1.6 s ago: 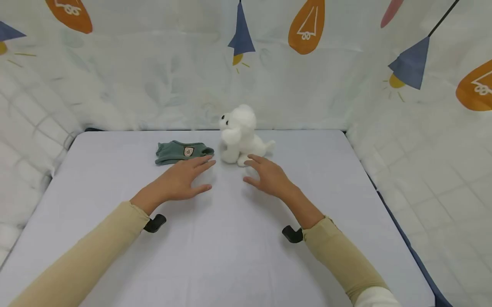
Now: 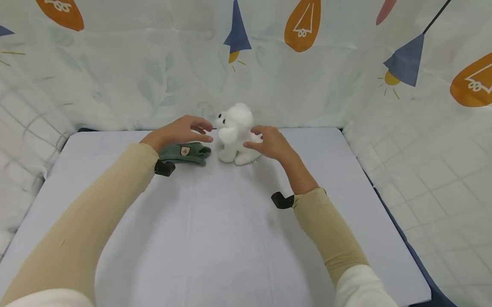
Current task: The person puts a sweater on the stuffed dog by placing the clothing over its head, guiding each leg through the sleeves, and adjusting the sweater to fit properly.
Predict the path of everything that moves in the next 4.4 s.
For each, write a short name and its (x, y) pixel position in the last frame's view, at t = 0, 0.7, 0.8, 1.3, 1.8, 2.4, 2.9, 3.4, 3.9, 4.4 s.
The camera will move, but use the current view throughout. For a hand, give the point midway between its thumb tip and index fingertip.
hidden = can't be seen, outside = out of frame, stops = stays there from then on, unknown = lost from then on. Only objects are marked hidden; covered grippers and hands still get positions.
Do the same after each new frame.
white stuffed dog: (238, 136) (237, 135) (237, 135) (240, 138) (248, 140) (248, 140) (249, 139) (249, 139) (250, 139) (243, 141)
left hand: (203, 134) (214, 116) (217, 116) (219, 124) (228, 132) (232, 123) (236, 125) (236, 124) (236, 124) (225, 123)
right hand: (240, 138) (238, 121) (237, 121) (243, 118) (257, 119) (252, 130) (251, 129) (250, 128) (250, 128) (251, 123)

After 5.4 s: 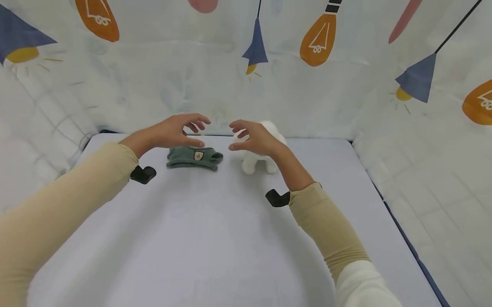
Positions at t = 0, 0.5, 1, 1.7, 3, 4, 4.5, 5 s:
small green sweater with badge: (194, 158) (194, 158) (192, 156) (193, 156) (193, 159) (187, 163) (184, 168) (183, 170)
left hand: (198, 135) (184, 143) (178, 151) (174, 157) (177, 159) (174, 153) (176, 168) (171, 172)
right hand: (220, 137) (206, 146) (198, 159) (197, 160) (195, 160) (191, 158) (183, 157) (185, 161)

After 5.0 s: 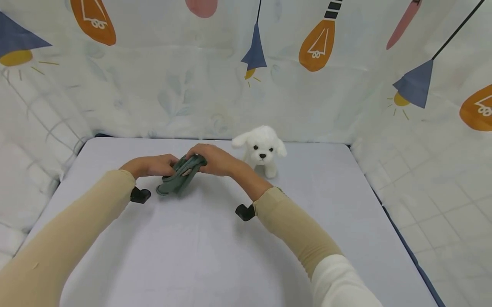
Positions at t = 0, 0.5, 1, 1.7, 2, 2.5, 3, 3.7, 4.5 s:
small green sweater with badge: (181, 175) (182, 181) (186, 179) (204, 172) (216, 171) (234, 167) (249, 164) (261, 162) (263, 156)
left hand: (169, 177) (171, 175) (174, 173) (182, 170) (195, 168) (213, 163) (231, 160) (249, 157) (249, 149)
right hand: (183, 166) (178, 170) (184, 176) (207, 172) (219, 170) (239, 166) (251, 164) (265, 160) (263, 141)

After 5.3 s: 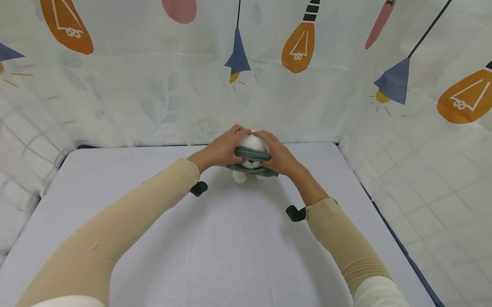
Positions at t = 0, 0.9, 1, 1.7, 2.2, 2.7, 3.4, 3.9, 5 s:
white stuffed dog: (251, 156) (253, 156) (253, 157) (248, 169) (248, 177) (248, 170) (248, 169) (248, 168) (253, 173)
small green sweater with badge: (252, 161) (254, 162) (254, 162) (250, 166) (250, 173) (244, 163) (238, 163) (232, 167) (252, 180)
left hand: (241, 146) (238, 149) (236, 148) (232, 159) (230, 174) (226, 163) (227, 166) (230, 170) (225, 154)
right hand: (250, 149) (254, 148) (255, 148) (254, 162) (255, 179) (256, 163) (257, 166) (254, 171) (262, 157)

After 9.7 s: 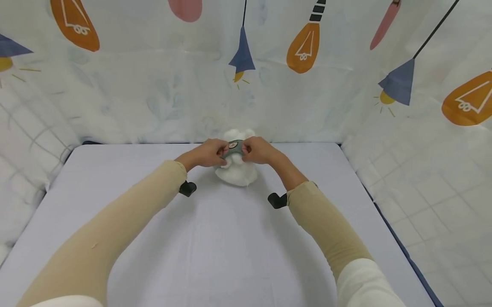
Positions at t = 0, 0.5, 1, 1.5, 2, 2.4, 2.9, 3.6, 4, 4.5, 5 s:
white stuffed dog: (236, 159) (232, 161) (240, 159) (254, 158) (255, 159) (252, 160) (251, 166) (248, 173) stops
small green sweater with badge: (234, 149) (225, 151) (234, 150) (253, 148) (253, 148) (247, 150) (241, 154) (238, 157) (239, 160) (242, 163) (241, 164)
left hand: (216, 160) (210, 150) (213, 151) (229, 150) (236, 150) (232, 152) (231, 148) (229, 150) (229, 154) (227, 157) (226, 164)
right hand: (237, 157) (218, 153) (237, 152) (258, 151) (255, 149) (242, 152) (240, 157) (236, 155) (237, 156) (241, 167) (239, 165)

